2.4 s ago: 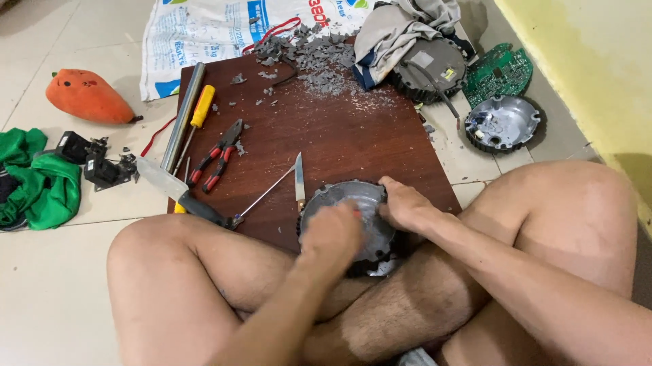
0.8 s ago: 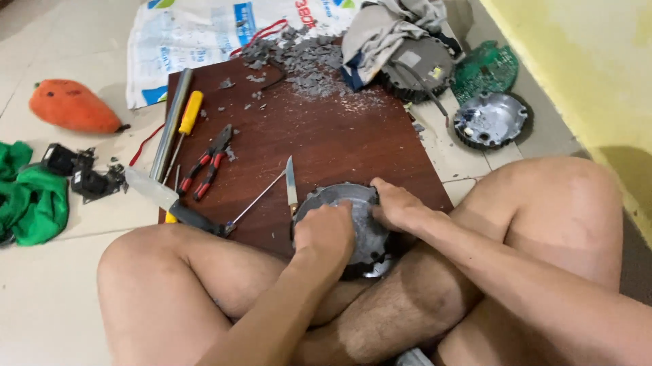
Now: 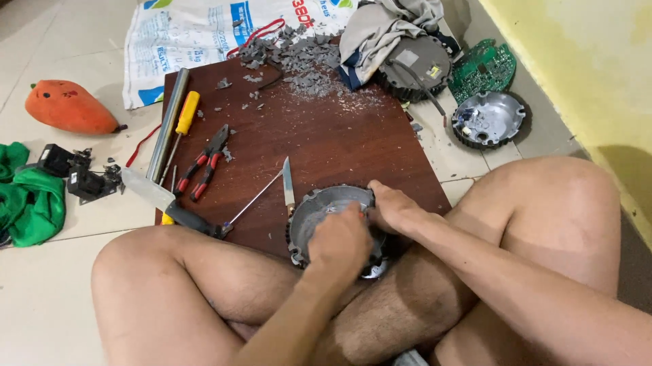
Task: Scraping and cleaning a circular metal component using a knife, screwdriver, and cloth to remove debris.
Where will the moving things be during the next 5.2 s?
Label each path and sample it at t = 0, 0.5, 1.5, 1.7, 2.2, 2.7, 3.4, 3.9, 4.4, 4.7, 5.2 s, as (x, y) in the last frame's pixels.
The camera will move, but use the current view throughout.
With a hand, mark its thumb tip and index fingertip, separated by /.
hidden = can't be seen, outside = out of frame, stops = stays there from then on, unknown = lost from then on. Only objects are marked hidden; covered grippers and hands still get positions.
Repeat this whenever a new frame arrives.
round finned metal housing: (336, 228) (337, 226) (343, 231) (356, 208) (354, 190) (353, 190) (348, 201) (347, 202) (345, 208) (342, 210) (342, 212)
small wooden-handled knife: (288, 194) (288, 194) (288, 194) (288, 194) (284, 197) (267, 157) (354, 186) (282, 240) (287, 246) (283, 245) (278, 238)
orange and blue screwdriver: hidden (343, 215) (340, 216) (322, 195) (233, 212) stops
left hand: (352, 224)/(352, 222) (339, 220)/(338, 218) (345, 217)/(342, 215) (331, 196)/(329, 189) (279, 198)/(270, 190) (278, 173)/(268, 170) (350, 191)/(338, 202) (343, 187)/(335, 196) (350, 192)/(336, 198) (344, 191)/(334, 208) (346, 199)/(335, 210)
right hand: (368, 214)/(369, 190) (372, 213)/(372, 190) (375, 209)/(378, 190) (388, 194)/(392, 178) (394, 179)/(401, 159) (393, 179)/(402, 160) (385, 187)/(389, 170) (381, 189)/(386, 171) (380, 193)/(385, 175) (379, 194)/(383, 176) (377, 196)/(380, 179)

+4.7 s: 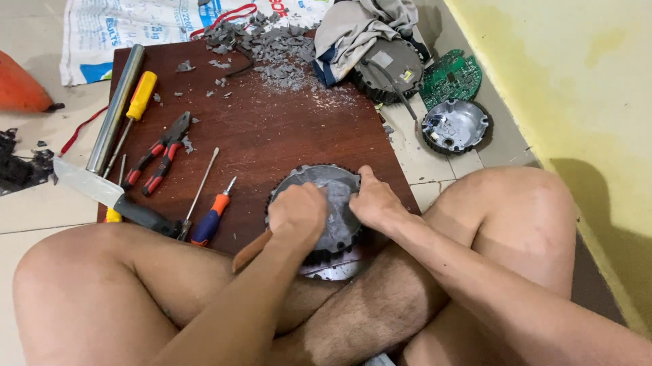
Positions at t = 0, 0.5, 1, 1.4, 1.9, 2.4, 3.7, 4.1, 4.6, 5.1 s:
round finned metal housing: (318, 211) (317, 214) (315, 218) (315, 222) (313, 223) (311, 224) (309, 224) (311, 225) (313, 224) (304, 223)
small wooden-handled knife: (255, 248) (250, 240) (244, 237) (250, 240) (245, 246) (246, 250) (254, 267) hidden hidden hidden
left hand: (321, 192)/(309, 209) (323, 201)/(311, 211) (322, 206)/(312, 217) (323, 195)/(307, 214) (309, 202)/(301, 212) (303, 204)/(303, 213) (310, 204)/(304, 217) (301, 202)/(292, 215) stops
right hand: (356, 197)/(360, 179) (354, 199)/(357, 181) (352, 200)/(355, 182) (348, 204)/(349, 184) stops

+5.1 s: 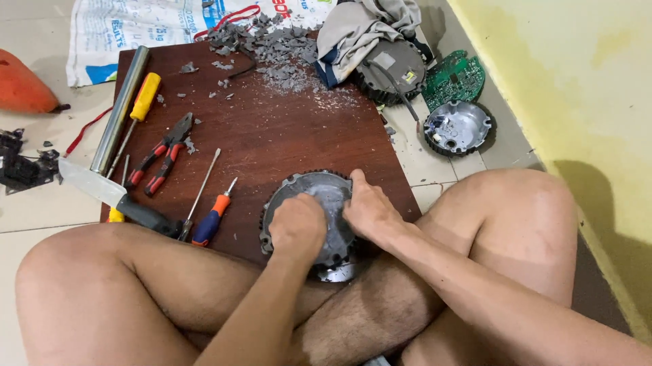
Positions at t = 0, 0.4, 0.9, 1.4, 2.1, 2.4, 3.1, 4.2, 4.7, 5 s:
round finned metal housing: (311, 221) (313, 222) (312, 222) (314, 221) (321, 221) (320, 221) (320, 222) (322, 217) (316, 210) (320, 205)
small wooden-handled knife: hidden (253, 271) (256, 276) (250, 267) hidden hidden hidden (241, 252) (246, 248) (248, 251)
left hand: (306, 203)/(302, 215) (308, 201)/(306, 217) (310, 207)/(309, 221) (306, 210)/(307, 219) (308, 204)/(297, 216) (298, 204)/(296, 210) (304, 201)/(303, 211) (309, 193)/(298, 206) (311, 196)/(308, 207) (298, 187)/(297, 202)

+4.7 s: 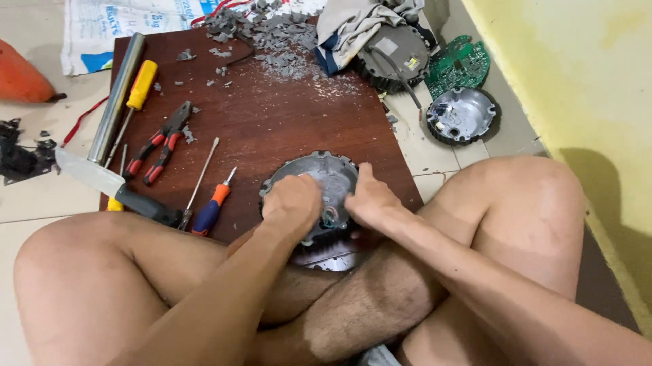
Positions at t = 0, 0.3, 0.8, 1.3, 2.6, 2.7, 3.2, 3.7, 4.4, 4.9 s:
round finned metal housing: (313, 200) (316, 196) (310, 199) (310, 200) (314, 209) (311, 212) (307, 212) (312, 210) (304, 208) (303, 210)
small wooden-handled knife: (242, 240) (244, 242) (248, 246) (250, 248) (227, 228) (210, 228) hidden hidden hidden (230, 264)
left hand: (307, 187)/(304, 198) (293, 178)/(293, 193) (304, 195)/(303, 205) (303, 186)/(300, 199) (297, 200)/(296, 205) (298, 198)/(287, 206) (307, 195)/(289, 207) (314, 192)/(297, 206) (309, 201)/(302, 206) (300, 203)/(300, 214)
right hand: (349, 196)/(361, 172) (348, 194)/(356, 171) (347, 196)/(358, 173) (346, 194)/(355, 168) (339, 201)/(345, 173) stops

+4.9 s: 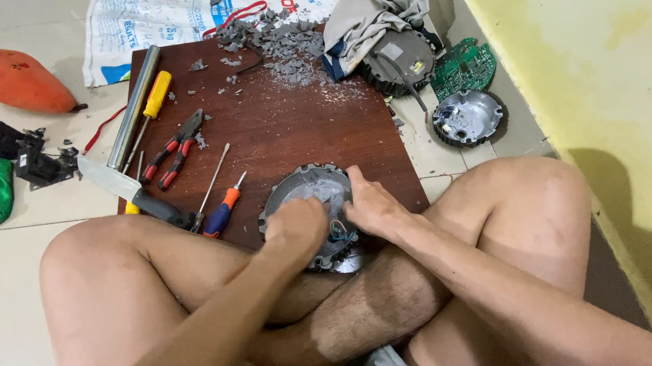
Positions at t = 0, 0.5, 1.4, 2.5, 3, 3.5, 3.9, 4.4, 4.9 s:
small wooden-handled knife: (239, 270) (229, 263) (226, 229) (250, 262) (251, 264) (251, 265) (247, 256) (249, 264) (239, 253)
right hand: (346, 208)/(348, 180) (344, 209)/(346, 182) (345, 210)/(348, 181) (346, 209)/(350, 184) (347, 208)/(351, 185) (347, 210)/(351, 186) (348, 211)/(352, 184) (347, 205)/(347, 180) (343, 174)/(345, 177)

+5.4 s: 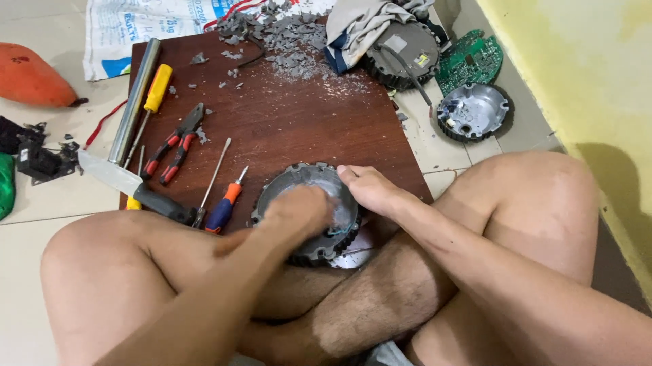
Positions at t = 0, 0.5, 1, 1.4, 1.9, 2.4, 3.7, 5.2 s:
round finned metal housing: (307, 213) (307, 215) (307, 215) (316, 200) (308, 191) (305, 203) (307, 214) (310, 216)
small wooden-handled knife: (234, 241) (229, 239) (230, 244) (231, 244) (232, 249) (236, 233) hidden (226, 217)
left hand: (322, 202)/(312, 207) (313, 204)/(306, 213) (311, 203)/(303, 212) (317, 205)/(307, 209) (309, 189)/(305, 200) (309, 191)/(307, 200) (326, 202)/(312, 211) (309, 207)/(308, 210)
right hand: (338, 168)/(335, 173) (338, 170)/(335, 176) (340, 170)/(338, 176) (347, 172)/(353, 167) (343, 189)/(349, 165) (341, 191)/(339, 162) (344, 205)/(335, 174) (335, 197)/(327, 179)

